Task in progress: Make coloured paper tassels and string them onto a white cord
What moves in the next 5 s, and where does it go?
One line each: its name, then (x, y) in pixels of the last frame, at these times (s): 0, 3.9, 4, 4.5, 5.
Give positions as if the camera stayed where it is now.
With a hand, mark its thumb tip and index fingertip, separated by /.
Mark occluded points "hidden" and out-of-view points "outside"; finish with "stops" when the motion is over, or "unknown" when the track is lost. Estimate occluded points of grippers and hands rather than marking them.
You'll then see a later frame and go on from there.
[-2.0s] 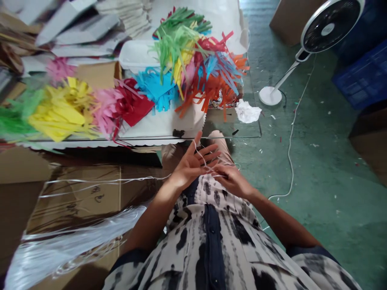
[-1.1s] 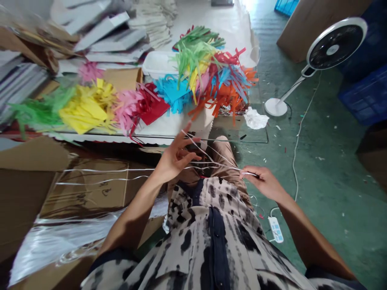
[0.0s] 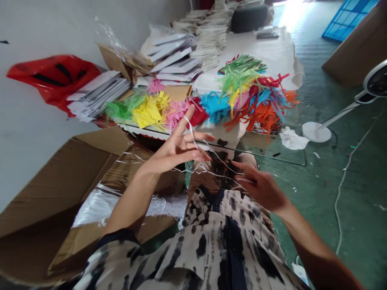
white cord: (206, 161) (225, 161) (233, 162) (249, 160) (250, 164)
left hand: (204, 157)/(197, 109) (208, 137)/(217, 129) (225, 147)/(232, 132) (254, 165)/(259, 145) (254, 164)/(251, 162)
right hand: (238, 179)/(233, 164) (305, 154)/(302, 155) (270, 165)/(268, 165) (249, 161)/(249, 164) (253, 161)/(253, 166)

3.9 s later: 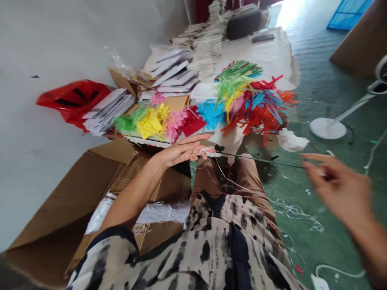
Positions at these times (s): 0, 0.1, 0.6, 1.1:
white cord: (219, 168) (227, 168) (243, 165) (245, 170)
left hand: (201, 145)/(211, 137) (218, 155)/(226, 139) (247, 171)/(253, 150) (248, 169)/(246, 167)
right hand: (299, 158)/(298, 158) (264, 170)/(263, 170) (244, 166)/(244, 169) (248, 167)/(248, 172)

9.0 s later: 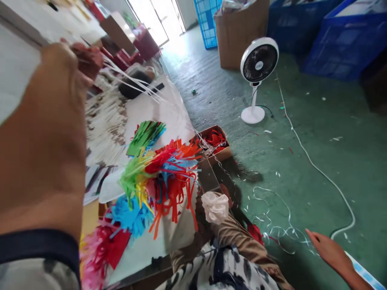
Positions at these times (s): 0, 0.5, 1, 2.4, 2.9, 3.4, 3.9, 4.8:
white cord: hidden (198, 141) (215, 170) outside (185, 212) (172, 209) (144, 286) (154, 262)
orange paper tassel: hidden hidden hidden hidden hidden (178, 195) outside (145, 278)

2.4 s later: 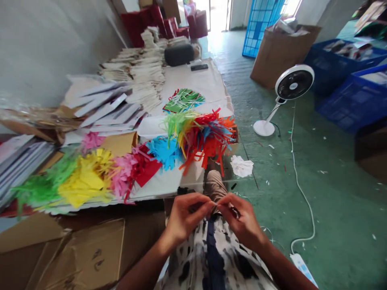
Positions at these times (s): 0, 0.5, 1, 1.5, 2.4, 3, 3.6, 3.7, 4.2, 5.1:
white cord: (216, 205) (227, 155) (224, 146) (229, 162) (208, 170) (212, 170) (205, 172) (205, 173) (203, 169) (201, 165)
orange paper tassel: hidden hidden (213, 149) (196, 176) (194, 181) (195, 184) (189, 187) (188, 188) (187, 188) (192, 189)
left hand: (216, 202)/(214, 210) (209, 153)/(210, 150) (205, 135)/(212, 127) (199, 137)/(209, 141) (197, 164)/(197, 164) (196, 166)/(195, 165) (190, 163)/(190, 163) (190, 163)/(189, 163) (189, 167)/(190, 167) (192, 168)/(191, 168)
right hand: (219, 204)/(219, 210) (225, 156)/(221, 155) (220, 141)/(211, 140) (208, 149)/(206, 154) (196, 160)/(200, 162) (198, 161)/(202, 166) (197, 163)/(201, 170) (195, 163)/(197, 165) (189, 162)/(199, 168) (199, 161)/(201, 162)

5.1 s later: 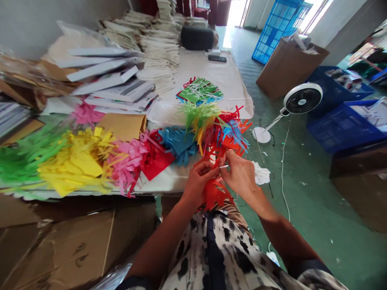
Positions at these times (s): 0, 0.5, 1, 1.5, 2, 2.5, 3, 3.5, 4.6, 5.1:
white cord: (224, 167) (233, 168) (234, 169) (234, 171) (234, 165) (244, 156) (247, 156) (262, 166) (240, 154) (241, 155)
orange paper tassel: (215, 192) (216, 190) (219, 190) (220, 190) (222, 187) (216, 185) (224, 187) (235, 179) (225, 188) (225, 188)
light blue paper tassel: (233, 131) (233, 131) (233, 131) (233, 131) (233, 131) (233, 131) (239, 136) hidden (233, 149) (233, 151)
left hand: (221, 170)/(214, 169) (216, 165)/(214, 164) (221, 167)/(219, 169) (222, 166)/(223, 168) (223, 165)/(226, 162) (230, 144)/(230, 147) (227, 140)/(230, 137) unknown
right hand: (222, 162)/(223, 163) (230, 165)/(229, 173) (226, 162)/(226, 171) (228, 165)/(228, 174) (228, 165)/(226, 165) (243, 159)/(238, 161) (248, 157)/(242, 162) (250, 158)/(245, 158) (237, 153)/(233, 156) (238, 155)/(235, 159)

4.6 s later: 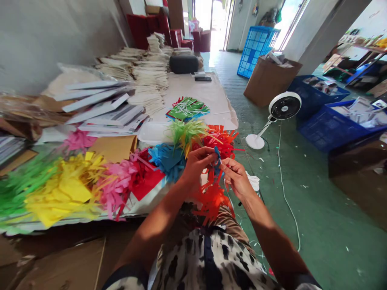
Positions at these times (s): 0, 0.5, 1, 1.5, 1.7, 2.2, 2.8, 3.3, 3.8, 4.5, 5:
white cord: (224, 165) (225, 167) (225, 162) (231, 165) (232, 165) (234, 169) (230, 166) (247, 158) (227, 169) (221, 167) (217, 169)
orange paper tassel: (212, 201) (212, 201) (212, 203) (215, 200) (216, 200) (216, 202) (221, 203) (235, 205) (231, 209) stops
light blue paper tassel: (217, 161) (218, 163) (219, 169) (220, 170) (220, 172) (222, 174) (222, 179) (225, 193) (216, 194) (209, 201) (209, 208)
red paper tassel: hidden hidden hidden hidden hidden hidden (213, 146) (212, 150) (215, 152) (213, 165) (212, 168)
left hand: (218, 155)/(216, 156) (226, 161)/(217, 157) (219, 159)/(217, 159) (223, 163)/(220, 164) (226, 166)/(222, 168) (226, 164)/(221, 173) (227, 167)/(225, 170) (204, 159)/(206, 154) (207, 158)/(208, 146) (218, 160)/(219, 157) (215, 157)/(215, 157)
right hand: (220, 165)/(219, 168) (221, 167)/(221, 170) (226, 166)/(225, 168) (227, 166)/(225, 170) (227, 165)/(226, 170) (228, 167)/(226, 166) (229, 165)/(228, 168) (246, 162)/(245, 167) (222, 167)/(217, 168) (213, 167)/(212, 171) (212, 170)/(214, 175)

